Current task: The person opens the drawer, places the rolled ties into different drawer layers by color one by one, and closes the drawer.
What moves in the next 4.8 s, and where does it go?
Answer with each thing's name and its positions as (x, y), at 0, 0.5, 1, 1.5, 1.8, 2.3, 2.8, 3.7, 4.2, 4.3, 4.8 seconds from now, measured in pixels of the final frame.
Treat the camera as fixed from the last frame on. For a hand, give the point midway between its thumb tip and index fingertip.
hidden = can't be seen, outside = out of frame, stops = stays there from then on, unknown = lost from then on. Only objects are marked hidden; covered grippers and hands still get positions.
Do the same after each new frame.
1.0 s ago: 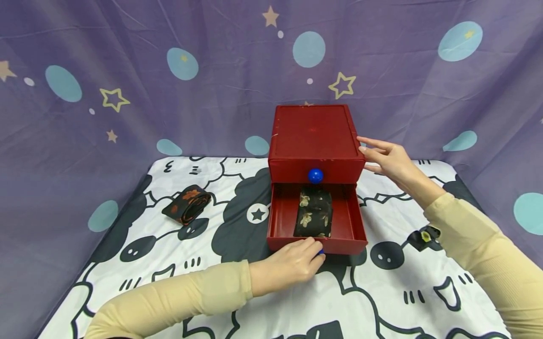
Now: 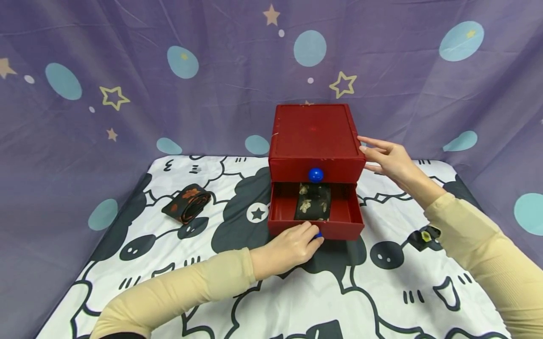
red drawer with blue knob: (321, 230) (320, 222) (319, 215) (319, 209) (319, 206) (319, 203) (318, 198) (319, 194) stops
left hand: (313, 238) (312, 230) (311, 223) (313, 218) (312, 215) (311, 209) (311, 205) stops

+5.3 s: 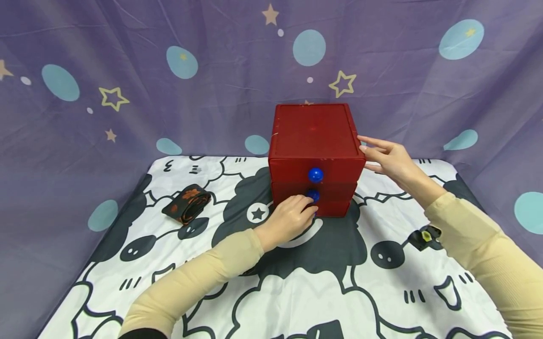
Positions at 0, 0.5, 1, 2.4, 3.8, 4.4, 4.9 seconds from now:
left hand: (309, 209) (307, 214) (306, 217) (307, 213) (307, 217) (307, 223) (307, 228)

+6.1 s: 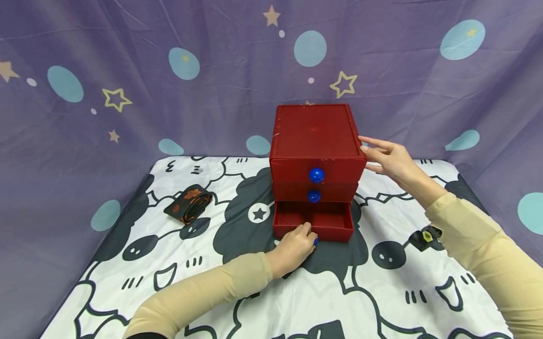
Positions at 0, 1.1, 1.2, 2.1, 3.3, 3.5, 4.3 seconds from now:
left hand: (307, 242) (310, 258) (310, 259) (309, 258) (286, 272) (279, 268) (253, 241)

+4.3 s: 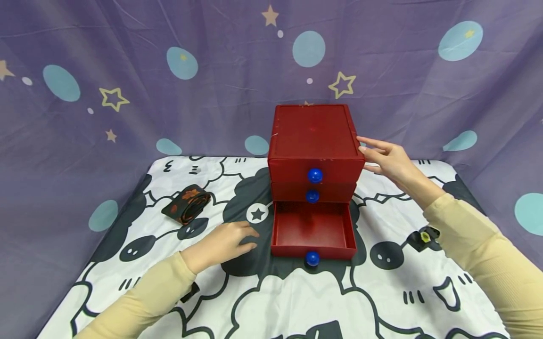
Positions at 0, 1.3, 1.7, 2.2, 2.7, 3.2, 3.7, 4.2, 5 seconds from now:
left hand: (251, 242) (212, 208) (204, 202) (195, 198) (189, 194) (184, 190) (180, 190) (178, 193) (181, 201)

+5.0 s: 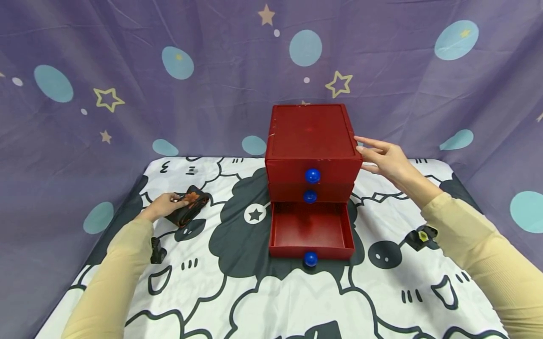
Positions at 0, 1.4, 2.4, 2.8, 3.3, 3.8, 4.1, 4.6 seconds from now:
rolled black tie with orange flowers: (187, 206) (189, 207) (191, 208) (193, 210) (200, 211) (212, 214) (220, 214) (233, 217)
left hand: (178, 202) (183, 202) (187, 203) (190, 205) (197, 206) (208, 207) (216, 208) (230, 211)

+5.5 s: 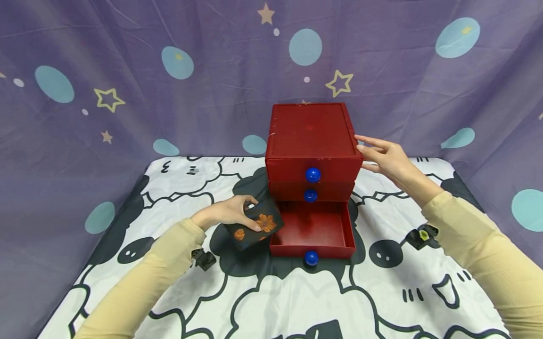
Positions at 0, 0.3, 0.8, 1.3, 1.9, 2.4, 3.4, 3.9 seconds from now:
rolled black tie with orange flowers: (255, 223) (262, 224) (273, 224) (277, 224) (285, 223) (290, 223) (303, 222) (307, 222)
left hand: (253, 216) (259, 217) (270, 216) (274, 218) (281, 220) (286, 219) (298, 214) (298, 217)

